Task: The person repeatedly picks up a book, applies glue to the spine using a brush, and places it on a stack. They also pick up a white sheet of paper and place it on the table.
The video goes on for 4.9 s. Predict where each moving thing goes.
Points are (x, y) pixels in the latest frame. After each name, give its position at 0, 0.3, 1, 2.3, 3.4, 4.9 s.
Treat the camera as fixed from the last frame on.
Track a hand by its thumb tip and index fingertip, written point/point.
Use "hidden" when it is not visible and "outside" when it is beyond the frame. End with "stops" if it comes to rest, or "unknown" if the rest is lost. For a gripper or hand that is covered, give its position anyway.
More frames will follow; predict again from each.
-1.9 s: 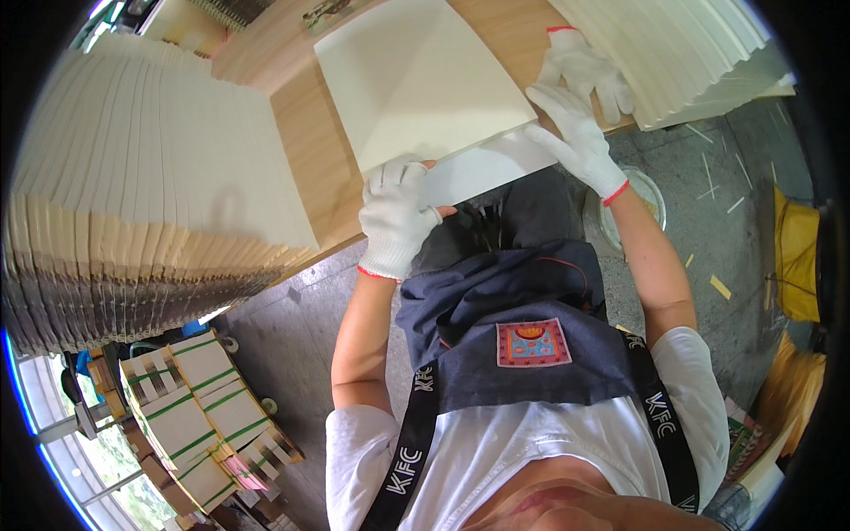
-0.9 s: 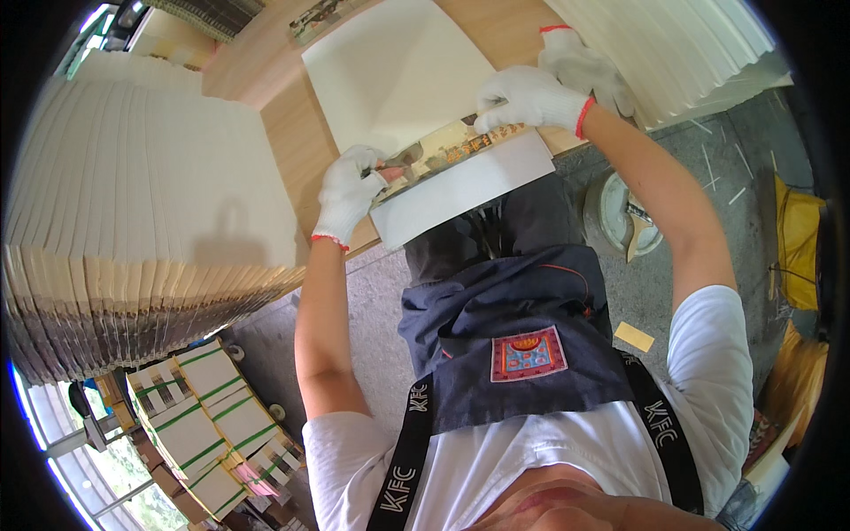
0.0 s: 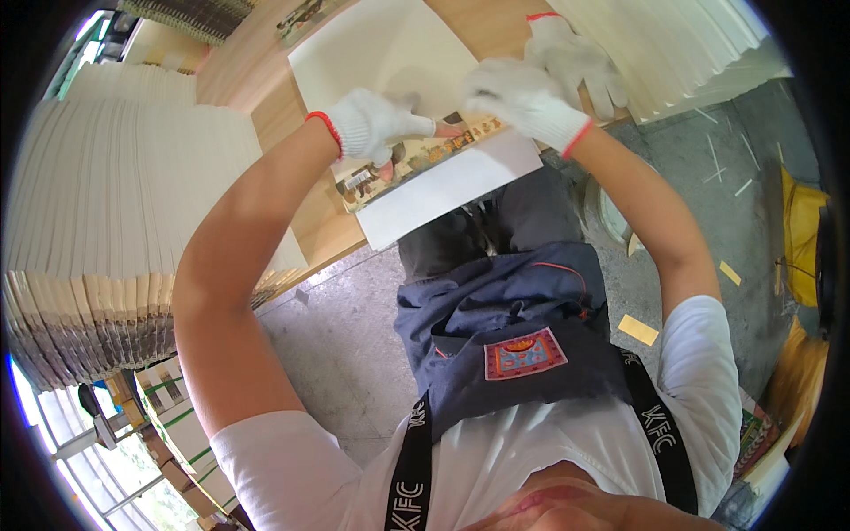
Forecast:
spare white glove with red cuff: (574, 60) (541, 65) (380, 213) (506, 135) (578, 80) (578, 80)
left hand: (383, 169)/(442, 137) (387, 163)/(430, 126) (393, 149)/(446, 114) (374, 163)/(443, 128) (349, 197)/(358, 187) unknown
right hand: (478, 102)/(480, 92) (546, 60)/(530, 45) (395, 201)/(375, 194) (516, 140)/(491, 129) (529, 98)/(490, 100) unknown

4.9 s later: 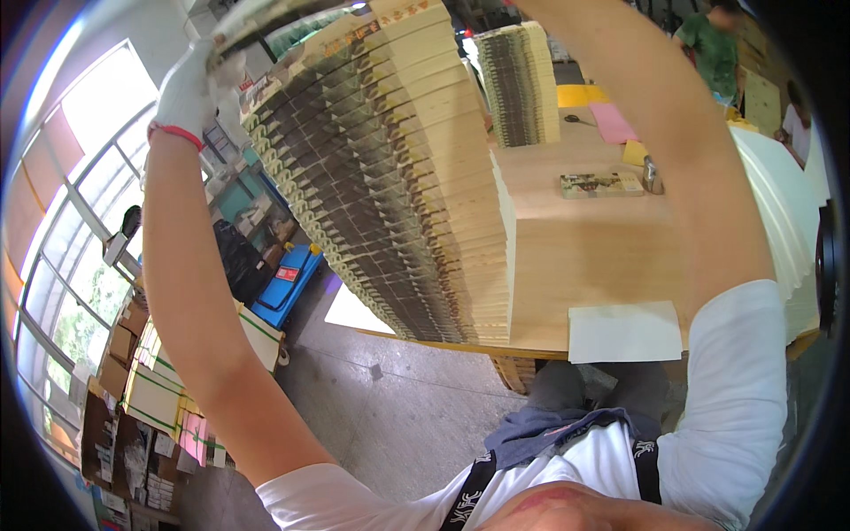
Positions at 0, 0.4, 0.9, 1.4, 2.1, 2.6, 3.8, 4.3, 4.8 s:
cream book block with printed spine wrap: (325, 4) (340, 30) hidden hidden hidden hidden hidden hidden hidden
cream book block with printed spine wrap: hidden hidden hidden (808, 213) (814, 214) (813, 208) (669, 241) (624, 274) (624, 278)
left hand: (214, 41)/(222, 38) (246, 88)/(249, 112) (531, 151)/(509, 69) (778, 236)/(775, 241) (787, 210)/(790, 213) (789, 189)/(782, 208) (599, 220)/(601, 211) (568, 300)/(553, 284) (562, 349)/(552, 321)
right hand: outside (410, 8)/(411, 16) (577, 116)/(578, 133) (706, 332)/(692, 342) (718, 353)/(706, 364) (809, 291)/(814, 271) (744, 265)/(718, 272) (664, 291)/(668, 297) (654, 347)/(678, 311)

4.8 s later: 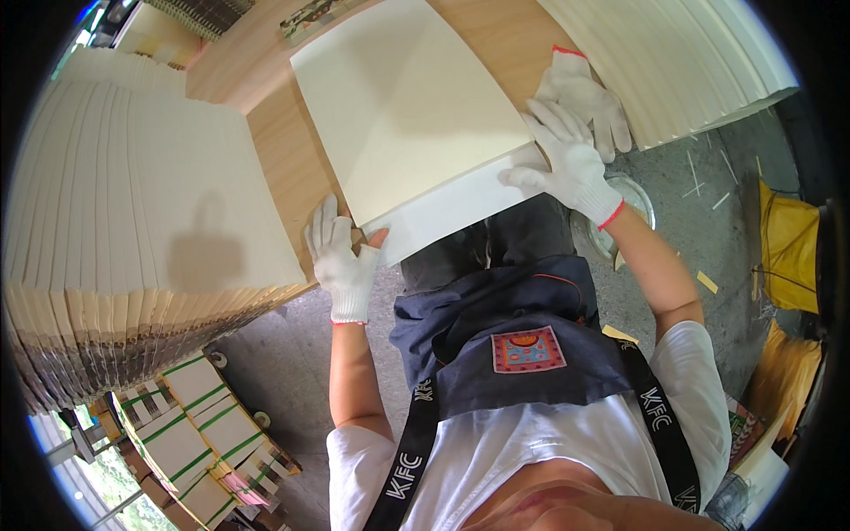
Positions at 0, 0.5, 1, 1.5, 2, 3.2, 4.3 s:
left hand: (382, 234)/(347, 211) (386, 232)/(352, 216) (386, 232)/(351, 208) (382, 234)/(349, 207) (471, 232)/(460, 196) (387, 204)/(376, 197) (376, 189)/(426, 130)
right hand: (511, 176)/(529, 112) (512, 174)/(530, 113) (514, 174)/(531, 111) (512, 178)/(528, 113) (529, 155)/(533, 109) (498, 172)/(504, 146) (478, 138)/(494, 125)

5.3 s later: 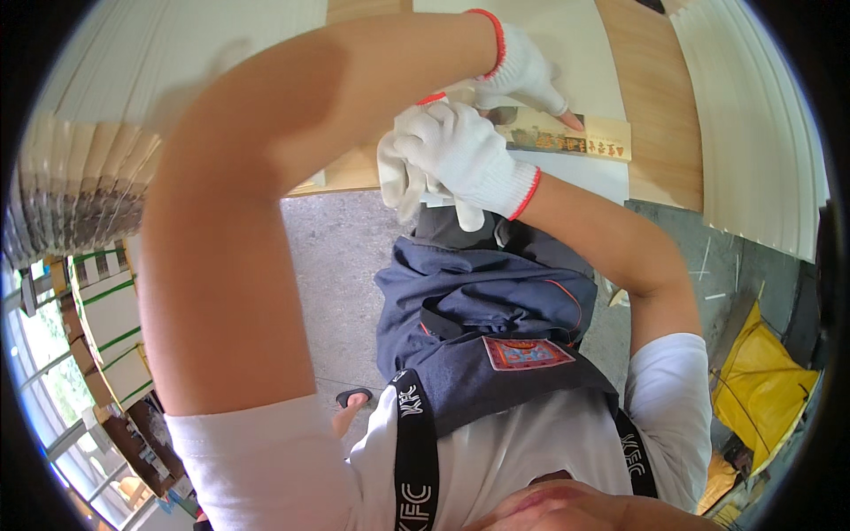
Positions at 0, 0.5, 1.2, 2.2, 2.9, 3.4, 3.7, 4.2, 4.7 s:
cream book block with printed spine wrap: (545, 60) (529, 49) (525, 50) (507, 3) hidden hidden hidden hidden hidden
spare white glove with red cuff: (412, 166) (449, 163) (678, 144) stops
left hand: (493, 112)/(568, 106) (491, 103)/(559, 107) (497, 167)/(499, 142) (397, 55)/(398, 45) unknown
right hand: (433, 164)/(415, 147) (472, 158)/(454, 142) (605, 153)/(589, 124) (629, 52)/(601, 29) unknown

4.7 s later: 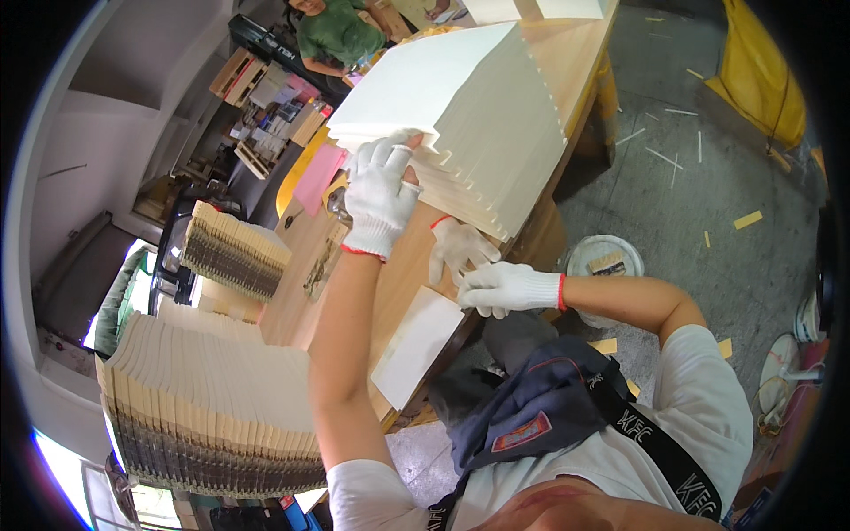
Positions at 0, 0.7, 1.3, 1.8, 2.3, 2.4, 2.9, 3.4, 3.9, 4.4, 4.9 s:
cream book block with printed spine wrap: (422, 82) (420, 72) (374, 199) (361, 320) (358, 324) stops
left hand: (410, 169)/(416, 141) (377, 108)/(386, 103) (310, 242)/(323, 232) (364, 365)/(361, 351) (397, 393)/(374, 391) (402, 397)/(380, 393) (404, 395)/(383, 392) (404, 395)/(382, 390) (440, 374)/(419, 357) (440, 362)/(422, 349) (432, 358)/(423, 355)
right hand: (465, 301)/(472, 308) (510, 94)/(478, 82) (475, 239)/(463, 249) (403, 286)/(428, 283) (449, 306)/(440, 272) (455, 319)/(442, 281) (452, 321)/(438, 277) (452, 320)/(437, 277) (448, 323)/(436, 276) (447, 324)/(437, 275) (439, 306)/(435, 271)

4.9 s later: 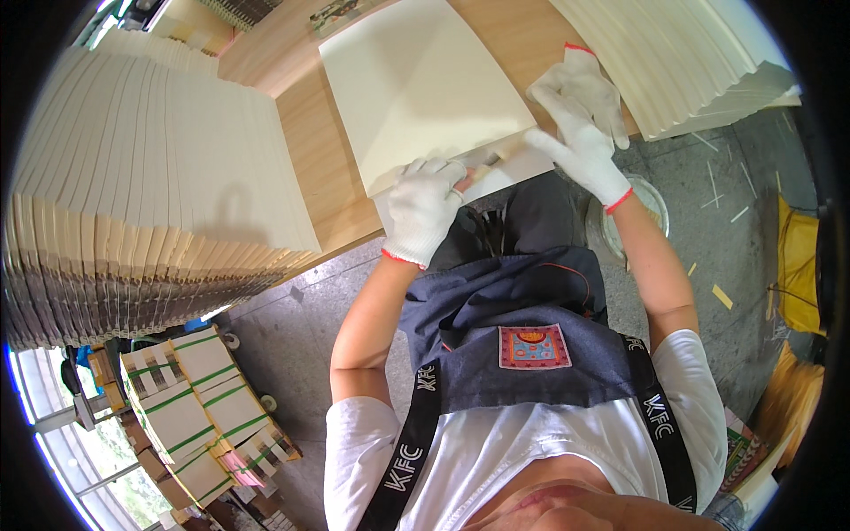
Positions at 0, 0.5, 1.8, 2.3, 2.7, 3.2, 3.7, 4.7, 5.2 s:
cream book block with printed spine wrap: (422, 93) (415, 88) (418, 92) (420, 96) (446, 99) (419, 88) (413, 77) (389, 68) hidden
spare white glove with red cuff: (584, 88) (584, 88) (584, 88) (562, 106) (399, 198) (373, 212) (528, 85) (539, 94) (539, 94)
left hand: (471, 190)/(461, 179) (431, 183)/(421, 169) (394, 156)/(457, 124) (438, 153)/(452, 116) (438, 130)/(459, 109) (417, 139)/(481, 129) (445, 158)/(477, 128) (323, 134)/(334, 128) unknown
right hand: (528, 137)/(541, 93) (507, 150)/(519, 137) (486, 122)/(500, 113) (572, 106)/(561, 86) (412, 192)/(392, 182) (385, 199)/(377, 190) (527, 115)/(509, 96) (466, 42)/(465, 65) outside

